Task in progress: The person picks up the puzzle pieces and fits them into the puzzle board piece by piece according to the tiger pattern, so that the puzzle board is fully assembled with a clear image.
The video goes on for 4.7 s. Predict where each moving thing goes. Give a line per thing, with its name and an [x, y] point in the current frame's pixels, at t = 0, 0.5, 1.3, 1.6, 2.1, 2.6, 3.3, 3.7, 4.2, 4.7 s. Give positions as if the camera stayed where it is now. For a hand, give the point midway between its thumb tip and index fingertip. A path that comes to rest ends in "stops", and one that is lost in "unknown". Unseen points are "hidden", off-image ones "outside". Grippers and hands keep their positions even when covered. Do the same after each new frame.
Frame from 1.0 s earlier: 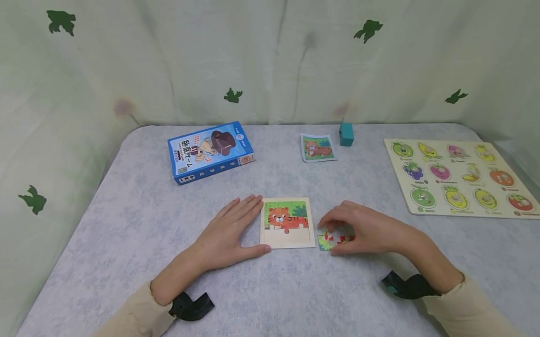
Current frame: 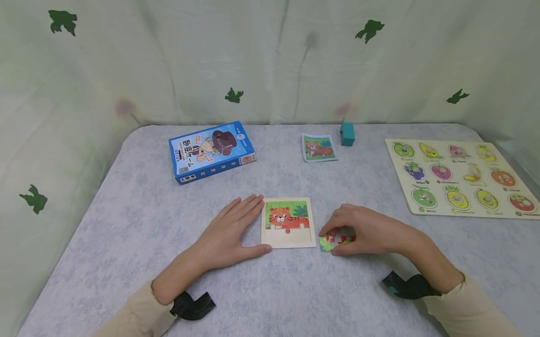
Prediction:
puzzle piece with green leaves and tiger paw: [327, 242] [323, 238] [309, 228] [300, 226] [287, 229] [278, 233] [274, 235] stops
right hand: [319, 246] [315, 241] [301, 231] [291, 229] [280, 230] [272, 236] [269, 241] stops

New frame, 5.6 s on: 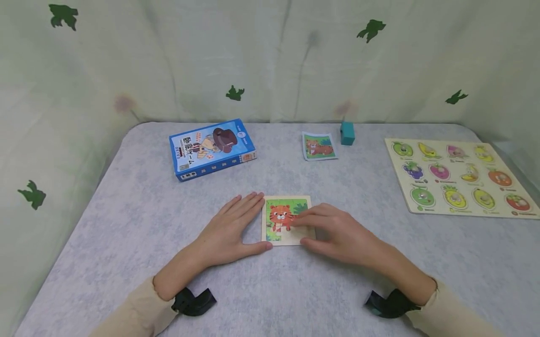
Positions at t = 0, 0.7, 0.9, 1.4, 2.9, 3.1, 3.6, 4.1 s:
puzzle piece with tiger belly and grass: [351, 237] [351, 237] [351, 237] [351, 237] [347, 241] [348, 240] [347, 237] [341, 231]
right hand: [287, 235] [310, 235] [316, 236] [329, 236] [337, 243] [337, 243] [336, 239] [332, 233]

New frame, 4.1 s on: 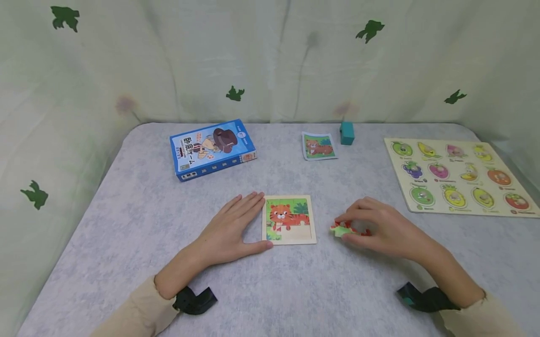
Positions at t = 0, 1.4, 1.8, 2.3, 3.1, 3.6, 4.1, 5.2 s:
puzzle piece with tiger belly and grass: [341, 229] [308, 225] [299, 227] [292, 231] [289, 233] stops
right hand: [332, 232] [298, 227] [288, 229] [283, 233] [279, 236] [278, 236] [279, 235] [283, 234]

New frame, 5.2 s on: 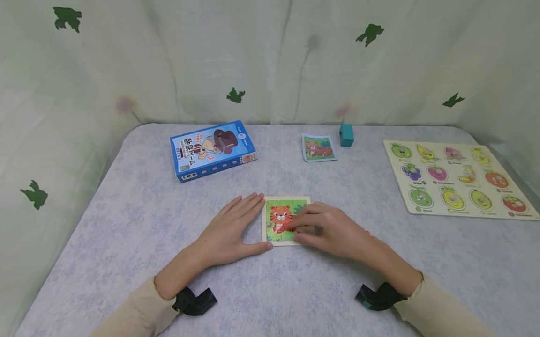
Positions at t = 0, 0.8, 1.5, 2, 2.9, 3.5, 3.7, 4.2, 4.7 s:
puzzle piece with tiger hind leg: [369, 237] [369, 237] [369, 237] [369, 237] [369, 240] [368, 240] [367, 238] [362, 232] [351, 228]
right hand: [283, 235] [312, 233] [334, 236] [347, 237] [358, 243] [358, 243] [358, 241] [352, 235] [342, 230]

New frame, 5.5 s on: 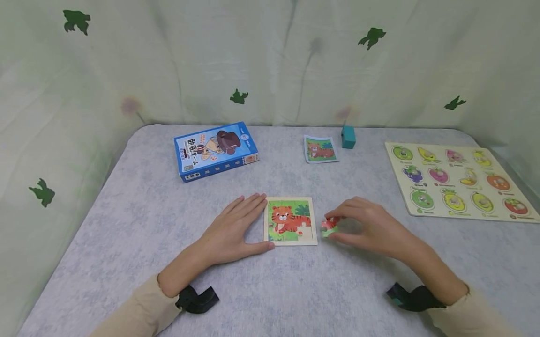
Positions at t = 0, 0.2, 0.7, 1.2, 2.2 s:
puzzle piece with tiger hind leg: [330, 227] [325, 226] [315, 229] [308, 231] [305, 232]
right hand: [321, 229] [316, 229] [306, 231] [299, 232] [295, 236]

